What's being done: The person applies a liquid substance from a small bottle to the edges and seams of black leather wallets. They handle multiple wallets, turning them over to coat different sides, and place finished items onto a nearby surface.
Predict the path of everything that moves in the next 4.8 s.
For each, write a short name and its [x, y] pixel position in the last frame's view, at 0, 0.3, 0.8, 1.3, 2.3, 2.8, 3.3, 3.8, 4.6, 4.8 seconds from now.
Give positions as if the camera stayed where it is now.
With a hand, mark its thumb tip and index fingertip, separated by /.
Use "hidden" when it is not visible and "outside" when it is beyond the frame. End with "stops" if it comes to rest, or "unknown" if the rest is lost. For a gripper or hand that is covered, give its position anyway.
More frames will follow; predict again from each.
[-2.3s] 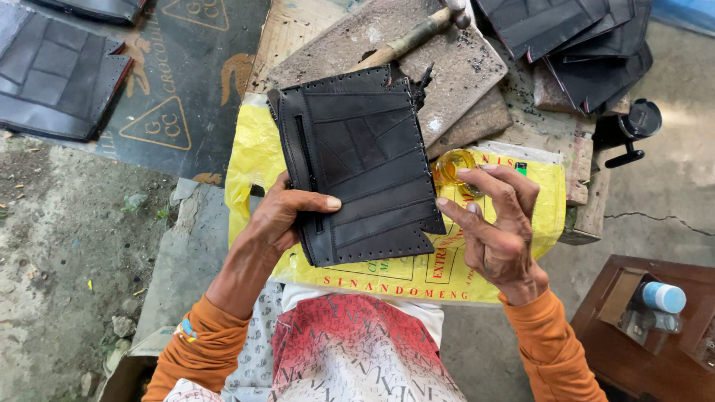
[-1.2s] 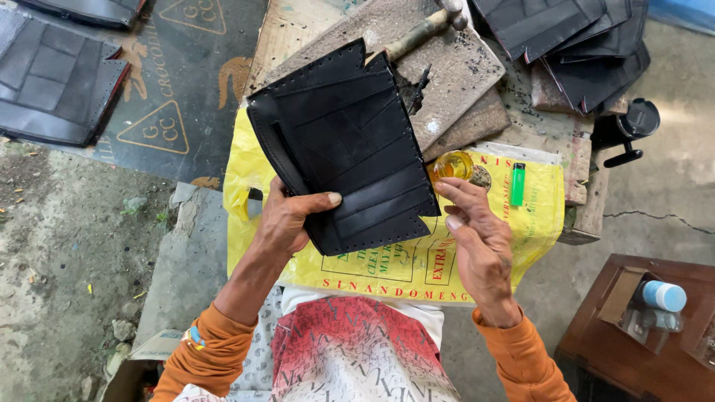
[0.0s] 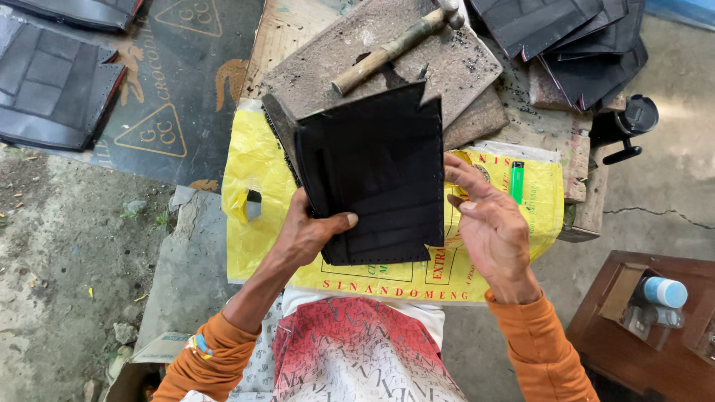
black leather patchwork wallet with punched edges: [372, 176] [384, 194] [388, 199] [357, 162] [363, 149] [337, 160] [325, 162] [322, 161] [366, 158] [389, 154]
left hand: [354, 217]/[351, 199] [362, 228]/[360, 209] [362, 230]/[362, 206] [343, 205]/[332, 177] [377, 209]/[354, 177] [371, 208]/[346, 176] [359, 207]/[331, 176] [359, 201]/[316, 172] [388, 261]/[385, 233] [350, 316]/[357, 268]
right hand: [471, 210]/[448, 173] [477, 187]/[461, 140] [472, 185]/[467, 136] [465, 226]/[438, 190] [439, 181]/[496, 144] [498, 178]/[478, 160] [496, 179]/[467, 175] [489, 175]/[471, 180] [456, 163]/[528, 111] [474, 162]/[553, 92]

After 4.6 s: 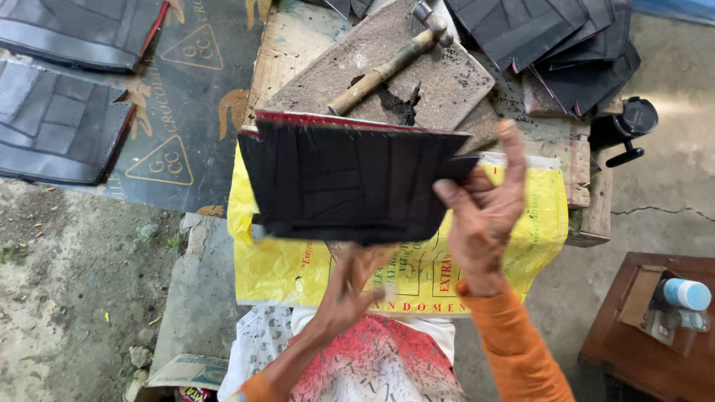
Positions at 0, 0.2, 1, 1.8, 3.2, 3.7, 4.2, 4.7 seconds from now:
black leather patchwork wallet with punched edges: [352, 181] [372, 177] [343, 247] [358, 249] stops
left hand: [383, 278]/[379, 250] [340, 340]/[345, 292] [358, 206]/[359, 186] [377, 206]/[386, 184] [381, 211]/[392, 190] stops
right hand: [438, 181]/[506, 126] [454, 181]/[527, 108] [480, 194]/[450, 182] [473, 194]/[449, 185] [458, 195]/[437, 185] [435, 214]/[423, 174] [430, 218]/[423, 172] [431, 221]/[419, 178]

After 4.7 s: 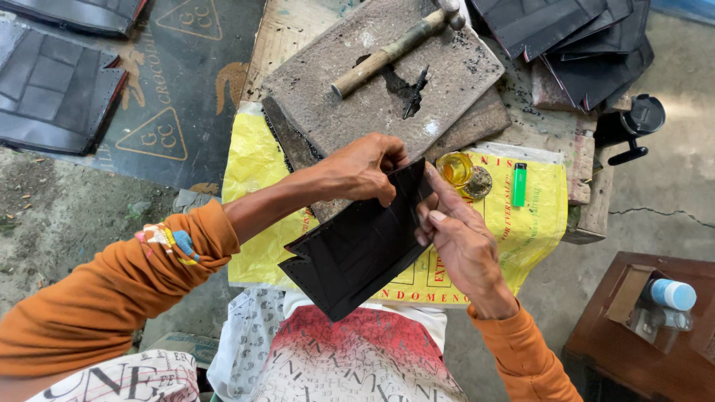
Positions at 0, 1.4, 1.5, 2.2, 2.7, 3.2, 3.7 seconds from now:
right hand: [438, 215]/[427, 169] [481, 192]/[455, 177] [483, 190]/[456, 180] [465, 182]/[442, 169] [455, 185]/[432, 178] [462, 193]/[429, 185] [443, 204]/[429, 162]

